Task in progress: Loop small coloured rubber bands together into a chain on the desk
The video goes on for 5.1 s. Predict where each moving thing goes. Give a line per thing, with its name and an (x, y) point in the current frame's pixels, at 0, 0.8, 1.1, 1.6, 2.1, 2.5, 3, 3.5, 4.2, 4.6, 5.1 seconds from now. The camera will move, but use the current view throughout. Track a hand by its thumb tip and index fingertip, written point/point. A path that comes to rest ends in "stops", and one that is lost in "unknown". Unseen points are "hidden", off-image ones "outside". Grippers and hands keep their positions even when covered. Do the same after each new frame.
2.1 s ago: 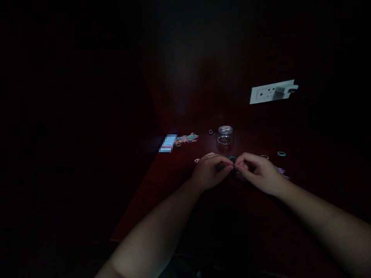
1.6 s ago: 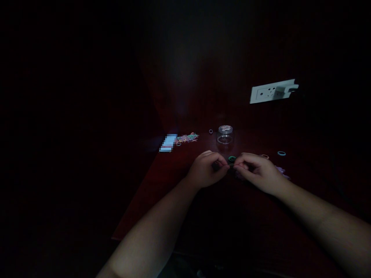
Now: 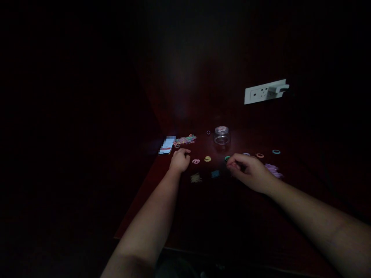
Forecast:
light blue rubber band: hidden hidden hidden hidden hidden hidden hidden (219, 155) (226, 165) stops
left hand: (187, 155)/(190, 152) (189, 148)/(188, 145) (188, 149)/(188, 146) (189, 148)/(188, 146) (189, 148)/(189, 147) (189, 148)/(189, 146) (187, 149)/(189, 147) (217, 158)/(215, 156) (223, 165)/(221, 164) stops

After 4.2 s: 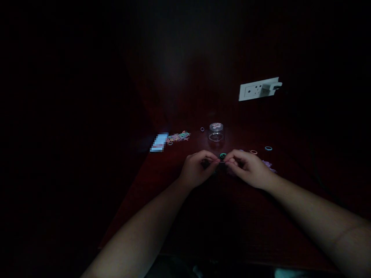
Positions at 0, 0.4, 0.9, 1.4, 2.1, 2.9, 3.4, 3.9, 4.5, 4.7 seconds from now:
left hand: (219, 162)/(217, 161) (218, 162)/(218, 160) (218, 163)/(218, 161) (223, 169)/(220, 165) (221, 168)/(219, 165) (219, 167)/(218, 165) (220, 168)/(220, 167) (219, 167)/(219, 168) (222, 172)/(220, 164) (220, 168)/(220, 168)

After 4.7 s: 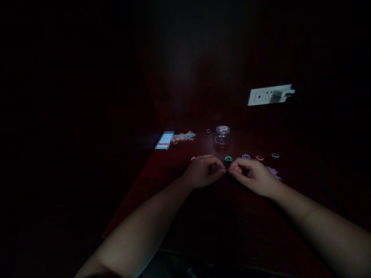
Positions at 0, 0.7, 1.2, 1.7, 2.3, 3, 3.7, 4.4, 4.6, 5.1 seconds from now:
light blue rubber band: (227, 170) (227, 171) (225, 169) hidden hidden (276, 155) stops
pale pink rubber band: hidden hidden hidden hidden hidden hidden hidden (187, 140) (184, 142) (214, 152)
left hand: (225, 171)/(224, 171) (223, 169)/(224, 168) (221, 168)/(220, 169) (211, 161)/(210, 162) (203, 154)/(202, 156) (183, 147)/(185, 146) (190, 143)/(193, 141) (190, 141)/(191, 142) (188, 142)/(189, 144) (205, 150)/(211, 155)

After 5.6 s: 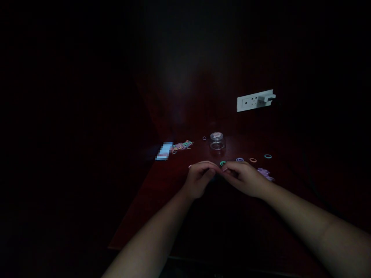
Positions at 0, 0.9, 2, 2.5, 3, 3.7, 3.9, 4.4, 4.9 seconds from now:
pale pink rubber band: (219, 171) (218, 167) (224, 174) (224, 176) (223, 172) (227, 174) (226, 175) (223, 173) (223, 174)
left hand: (216, 168)/(223, 173) (215, 171)/(214, 171) (222, 176)/(226, 170) (220, 176)/(223, 175) (219, 173)/(220, 173) (224, 183)/(223, 171) (226, 184)/(222, 172) (219, 175)/(220, 174) (219, 174)/(219, 175)

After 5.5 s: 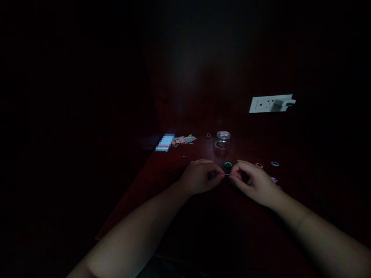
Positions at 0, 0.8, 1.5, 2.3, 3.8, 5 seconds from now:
left hand: (223, 176)/(223, 176) (220, 174)/(220, 175) (220, 176)/(220, 176) (195, 156)/(195, 154) (182, 156)/(182, 157) (219, 174)/(220, 175)

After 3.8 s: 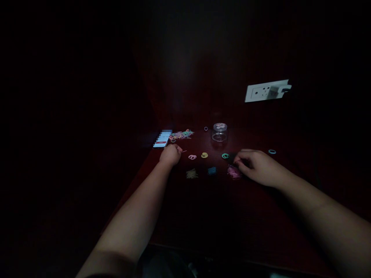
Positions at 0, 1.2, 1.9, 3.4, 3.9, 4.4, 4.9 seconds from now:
left hand: (180, 151)/(181, 152) (217, 165)/(219, 166) (220, 168)/(220, 168) (221, 169)/(220, 169) stops
right hand: (237, 163)/(236, 167) (228, 167)/(229, 170) (229, 168)/(231, 172) (229, 167)/(229, 170) (228, 166)/(228, 169) (228, 168)/(226, 172) (227, 167)/(225, 171)

